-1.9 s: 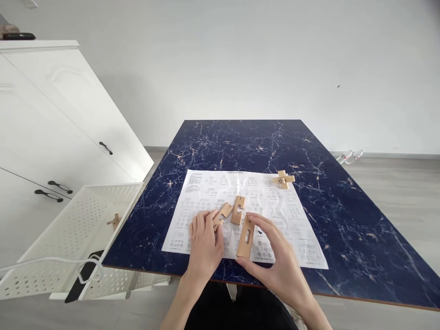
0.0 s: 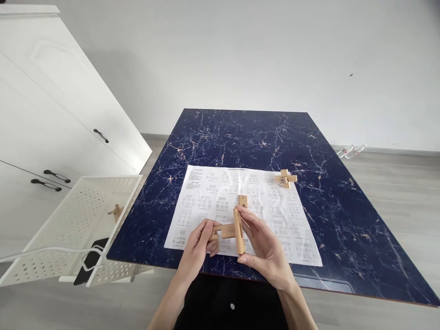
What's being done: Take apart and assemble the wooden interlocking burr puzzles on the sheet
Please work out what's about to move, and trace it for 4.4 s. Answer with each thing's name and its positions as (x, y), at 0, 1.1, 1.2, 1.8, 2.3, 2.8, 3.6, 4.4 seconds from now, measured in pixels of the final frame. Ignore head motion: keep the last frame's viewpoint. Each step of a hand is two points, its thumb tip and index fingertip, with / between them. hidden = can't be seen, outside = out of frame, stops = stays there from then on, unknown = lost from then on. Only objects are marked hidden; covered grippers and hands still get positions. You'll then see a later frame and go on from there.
long notched wooden piece marked 3: (223, 232) (224, 232) (225, 234) (226, 235) (225, 236) (225, 235) (230, 238) (231, 233)
long slotted wooden piece marked 2: (239, 231) (239, 234) (240, 234) (241, 237) (237, 237) (232, 236) (229, 239) (226, 235)
left hand: (213, 222)/(222, 230) (214, 223)/(219, 234) stops
right hand: (237, 258)/(244, 215) (237, 259)/(246, 213) (237, 259)/(246, 213) (239, 261)/(248, 214) (235, 263)/(243, 215) (228, 263)/(237, 217) (226, 267)/(231, 218) (225, 260)/(230, 218)

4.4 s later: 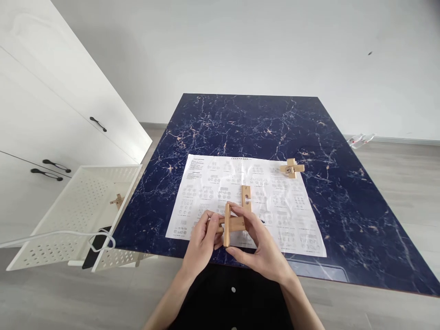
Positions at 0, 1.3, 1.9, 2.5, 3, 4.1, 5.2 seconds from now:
long notched wooden piece marked 3: (232, 224) (238, 245) (241, 251) (241, 254) (240, 270) (214, 215) (218, 222)
long slotted wooden piece marked 2: (227, 225) (244, 240) (245, 246) (246, 247) (246, 264) (214, 221) (217, 229)
long notched wooden piece marked 1: (246, 198) (246, 198) (246, 198) (246, 198) (246, 198) (246, 198) (219, 221)
left hand: (221, 214)/(223, 227) (232, 233)/(242, 263) (244, 242)/(256, 253) (240, 244)/(247, 260) (236, 252)/(246, 264) (207, 207)/(214, 209) (212, 212)/(216, 212)
right hand: (226, 251)/(232, 209) (260, 273)/(235, 223) (262, 282)/(234, 228) (267, 285)/(234, 227) (273, 308)/(225, 231) (244, 205)/(251, 205) (231, 210)/(231, 213)

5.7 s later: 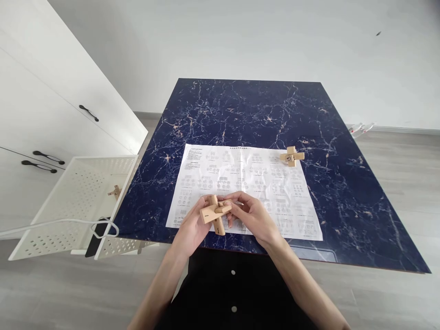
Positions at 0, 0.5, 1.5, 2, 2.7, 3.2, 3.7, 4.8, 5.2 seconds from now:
long notched wooden piece marked 3: (219, 210) (219, 223) (306, 181) (316, 175) (320, 180) stops
long slotted wooden piece marked 2: (217, 216) (219, 223) (307, 181) (317, 174) (320, 179) stops
long notched wooden piece marked 1: (215, 212) (215, 221) (308, 180) (318, 176) (320, 180) stops
left hand: (207, 197)/(220, 203) (212, 200)/(230, 200) (197, 199)/(200, 204) (203, 201)/(204, 206) (201, 198)/(202, 203) (200, 198)/(199, 200) (200, 198)/(199, 200) (203, 204)/(204, 208) (203, 204)/(205, 208)
right hand: (223, 202)/(221, 203) (223, 210)/(222, 210) (314, 183)/(317, 188) (327, 184)/(327, 181) (278, 207)/(274, 210) (277, 208)/(271, 213) (275, 211)/(270, 215) (272, 210)/(267, 212) (276, 200)/(271, 205)

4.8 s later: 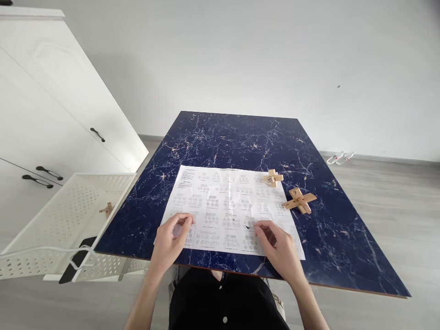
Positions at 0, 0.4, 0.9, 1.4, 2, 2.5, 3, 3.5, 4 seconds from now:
short notched wooden block marked 1: (273, 178) (273, 178) (271, 179) (253, 179) (208, 222) (207, 224) (209, 227) (210, 229) (211, 230)
short notched wooden block marked 2: (273, 178) (273, 178) (271, 179) (253, 179) (208, 221) (206, 220) (207, 220) (208, 222) (208, 227)
short notched wooden block marked 3: (274, 178) (274, 178) (271, 179) (254, 179) (211, 221) (212, 220) (214, 221) stops
left hand: (193, 219)/(193, 224) (193, 219)/(194, 224) (192, 219)/(194, 224) (193, 220)/(195, 223) (211, 223)/(215, 210) (213, 232)/(211, 206) (216, 232)/(213, 211) (218, 238)/(213, 212) (214, 229)/(217, 215)
right hand: (256, 228)/(254, 230) (258, 217)/(256, 223) (255, 187)/(268, 174) (247, 190)/(250, 189) (215, 241)/(218, 243) (216, 224)/(215, 216) (218, 224)/(216, 218) (217, 227)/(222, 231) (219, 224)/(218, 225)

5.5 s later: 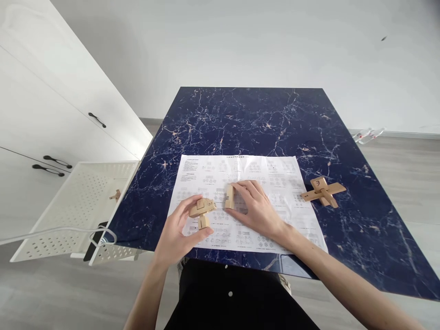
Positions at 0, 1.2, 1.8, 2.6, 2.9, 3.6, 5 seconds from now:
long notched wooden piece marked 3: (323, 192) (323, 192) (323, 192) (323, 192) (323, 192) (323, 192) (234, 236)
long slotted wooden piece marked 2: (324, 192) (324, 192) (324, 192) (324, 192) (324, 192) (324, 192) (234, 238)
long notched wooden piece marked 1: (323, 192) (323, 192) (323, 192) (323, 192) (323, 192) (323, 192) (234, 236)
short notched wooden block marked 1: (203, 219) (208, 201) (225, 197) (183, 174) stops
short notched wooden block marked 2: (201, 207) (236, 205) (237, 196) (192, 170) stops
short notched wooden block marked 3: (229, 196) (226, 197) (232, 200) (187, 172) stops
left hand: (213, 226)/(203, 197) (216, 212)/(212, 190) (237, 223)/(236, 180) (200, 179)/(191, 161) (200, 188)/(194, 166) (213, 230)/(208, 243) (240, 277)/(231, 207)
right hand: (227, 208)/(229, 184) (239, 190)/(237, 199) (237, 191)/(236, 187) (236, 193)/(236, 190) (239, 200)/(236, 196) (326, 208)/(343, 201) (253, 229)/(259, 256)

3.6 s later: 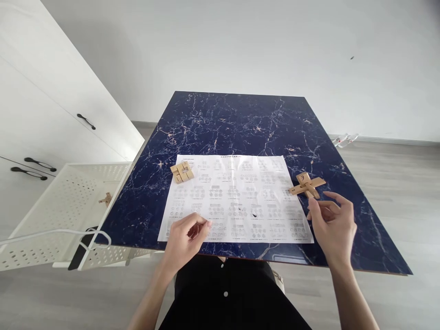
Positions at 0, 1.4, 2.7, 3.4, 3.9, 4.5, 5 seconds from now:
long notched wooden piece marked 3: (307, 186) (230, 226) (229, 219) (227, 215) (229, 218) (237, 225) (233, 222)
long slotted wooden piece marked 2: (307, 185) (229, 228) (228, 223) (227, 223) (228, 224) (237, 233) (241, 202)
long notched wooden piece marked 1: (307, 186) (229, 225) (227, 215) (250, 203) stops
left hand: (210, 223)/(205, 236) (236, 264)/(227, 200) (238, 251)/(231, 203) (238, 250)/(230, 202) (238, 249)/(231, 202) (251, 263)/(244, 210) (238, 225)/(239, 195)
right hand: (310, 199)/(324, 193) (247, 218)/(253, 243) (242, 216)/(240, 217) (262, 204)/(261, 206) (239, 226)/(236, 213) (246, 215)/(241, 211) (249, 204)/(246, 203)

